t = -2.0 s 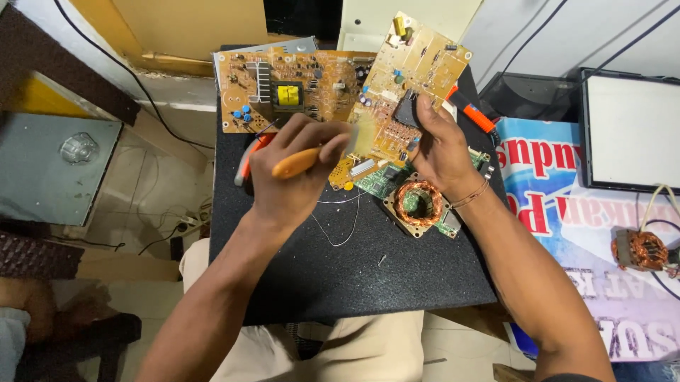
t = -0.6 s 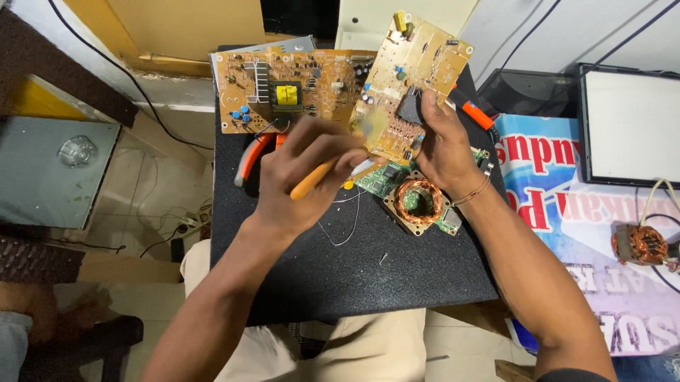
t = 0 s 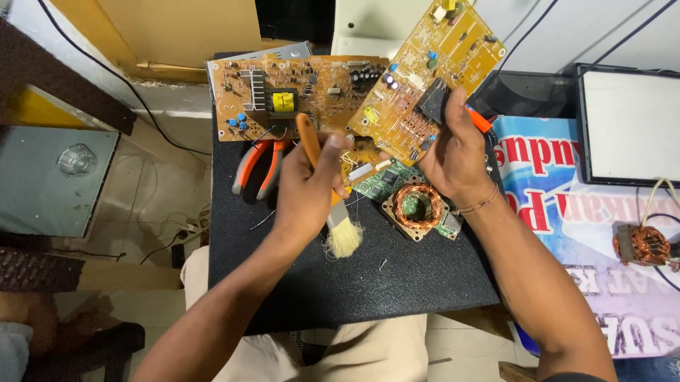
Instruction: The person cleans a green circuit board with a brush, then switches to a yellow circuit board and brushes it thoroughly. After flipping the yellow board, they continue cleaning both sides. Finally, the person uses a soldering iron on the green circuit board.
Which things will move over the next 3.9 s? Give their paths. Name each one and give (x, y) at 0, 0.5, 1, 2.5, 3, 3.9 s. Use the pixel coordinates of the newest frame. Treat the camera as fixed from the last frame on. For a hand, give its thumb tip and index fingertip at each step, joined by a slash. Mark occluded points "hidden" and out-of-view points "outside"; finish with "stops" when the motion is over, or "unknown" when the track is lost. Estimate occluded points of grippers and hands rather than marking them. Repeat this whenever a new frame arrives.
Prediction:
yellow circuit board: (427, 79) (428, 80) (428, 79) (417, 93) (416, 99) (417, 90)
left hand: (336, 140)/(352, 149) (364, 154)/(363, 149) (366, 155)/(365, 153) (357, 157)/(360, 151) stops
right hand: (447, 99)/(417, 121) (454, 110)/(431, 142) (444, 115)/(433, 154) (424, 134)/(418, 151) (406, 134)/(430, 170) (415, 120)/(436, 158)

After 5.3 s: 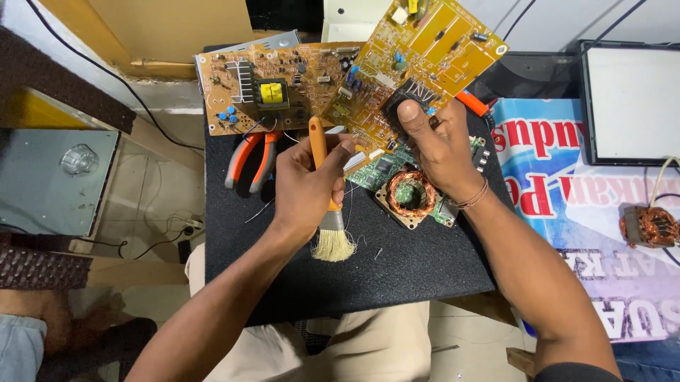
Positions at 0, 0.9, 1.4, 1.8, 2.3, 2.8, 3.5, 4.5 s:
yellow circuit board: (412, 70) (416, 73) (417, 73) (419, 71) (421, 71) (427, 64) (434, 62) (409, 76)
orange-handled brush: (326, 190) (326, 189) (326, 189) (323, 187) (324, 188) (327, 189) (308, 178) (312, 142)
left hand: (349, 146)/(355, 140) (352, 146)/(356, 141) (353, 146)/(356, 137) (348, 144)/(356, 136) (345, 143)/(351, 129) (349, 141)/(354, 127) (307, 126)/(338, 158) (306, 134)/(313, 126)
right hand: (421, 108)/(416, 111) (428, 114)/(420, 109) (425, 114)/(418, 111) (425, 113)/(418, 112) (422, 114)/(416, 116) (423, 110)/(416, 116) (436, 93)/(426, 104) (411, 94)/(404, 102)

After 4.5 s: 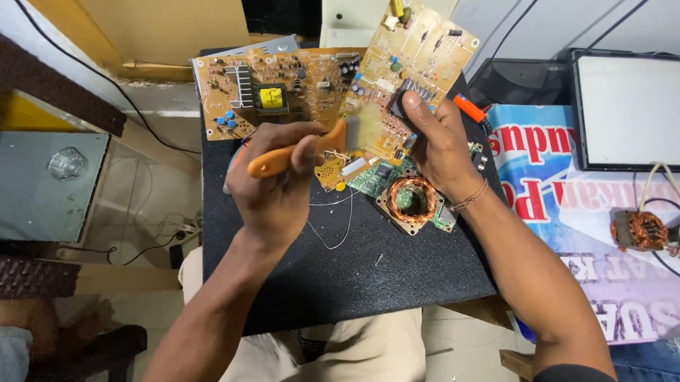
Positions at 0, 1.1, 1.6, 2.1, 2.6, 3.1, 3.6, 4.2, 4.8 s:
orange-handled brush: (317, 146) (316, 144) (282, 161) (304, 159) (310, 163) (309, 164) (311, 165) (307, 166) (316, 170)
left hand: (311, 139)/(317, 131) (320, 146)/(323, 132) (267, 138)/(285, 147) (326, 135)/(328, 145) (342, 143)/(339, 150) (345, 148)/(337, 154) (338, 156)/(338, 153) (339, 151)/(335, 136) (341, 148)/(345, 139)
right hand: (412, 99)/(403, 107) (409, 94)/(401, 104) (414, 84)/(425, 113) (419, 99)/(410, 112) (411, 102)/(413, 110) (414, 104)/(419, 112) (415, 102)/(405, 116) (414, 102)/(402, 120) (417, 101)/(416, 120)

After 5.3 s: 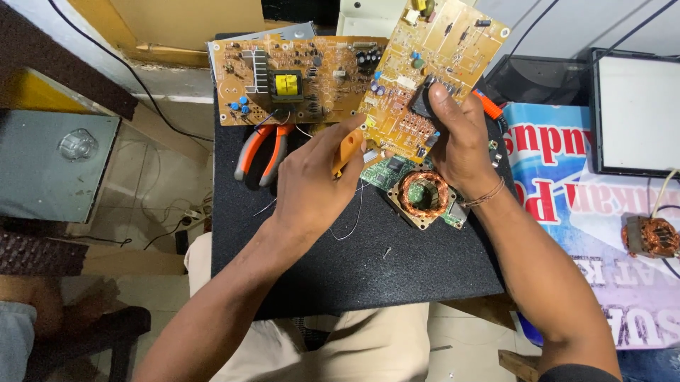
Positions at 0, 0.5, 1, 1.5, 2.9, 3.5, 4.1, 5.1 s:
yellow circuit board: (430, 79) (428, 80) (423, 86) (423, 89) (409, 103) (409, 104) (406, 106) (409, 110)
orange-handled brush: (339, 162) (337, 161) (320, 154) (326, 158) (308, 161) (318, 158) (321, 156) (311, 162)
left hand: (359, 140)/(362, 122) (357, 138)/(358, 138) (350, 129)/(355, 121) (361, 135)/(358, 126) (344, 129)/(335, 110) (346, 128)/(347, 124) (345, 133)/(345, 130) (348, 127)/(352, 119)
right hand: (443, 97)/(429, 108) (438, 92)/(426, 107) (429, 101)/(430, 115) (428, 109)/(429, 124) (411, 127)/(418, 147) (415, 128)/(431, 152) (397, 122)/(430, 153) (409, 128)/(433, 157)

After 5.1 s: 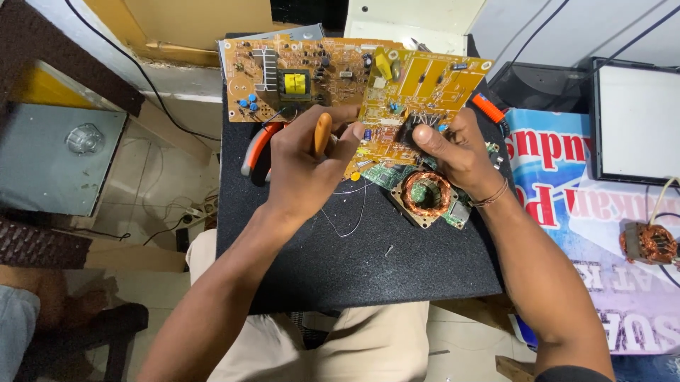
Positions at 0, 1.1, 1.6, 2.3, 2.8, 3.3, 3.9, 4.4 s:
yellow circuit board: (414, 108) (404, 116) (396, 127) (390, 130) stops
left hand: (355, 122)/(360, 115) (354, 124)/(356, 127) (375, 132)/(346, 132) (366, 133)/(345, 144) (360, 134)/(349, 142) (358, 133)/(351, 140) (372, 140)/(356, 144) (369, 141)/(354, 141)
right hand: (414, 127)/(437, 155) (401, 132)/(430, 151) (399, 144)/(398, 152) (392, 150)/(401, 162) (385, 153)/(399, 163) (392, 151)/(412, 166) (388, 150)/(410, 162) (394, 151)/(412, 161)

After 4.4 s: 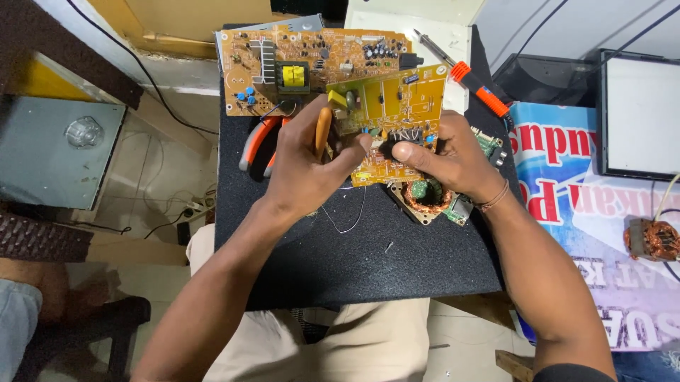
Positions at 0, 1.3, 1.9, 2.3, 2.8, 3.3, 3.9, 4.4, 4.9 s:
orange-handled brush: (318, 157) (317, 152) (327, 150) (326, 150) (328, 150) (301, 146) (321, 130) (302, 141) (315, 126)
left hand: (370, 137)/(354, 137) (374, 139)/(346, 133) (381, 145)/(347, 139) (385, 142)/(351, 136) (377, 136)/(353, 140) (305, 98)/(334, 102) (330, 122)/(330, 134) (290, 129)/(320, 150) (325, 129)/(324, 127)
right hand: (395, 147)/(414, 157) (395, 140)/(407, 156) (393, 142)/(410, 159) (396, 139)/(415, 157) (393, 137)/(415, 156) (409, 124)/(423, 149) (402, 128)/(418, 153) (400, 132)/(410, 153) (388, 136)/(419, 153)

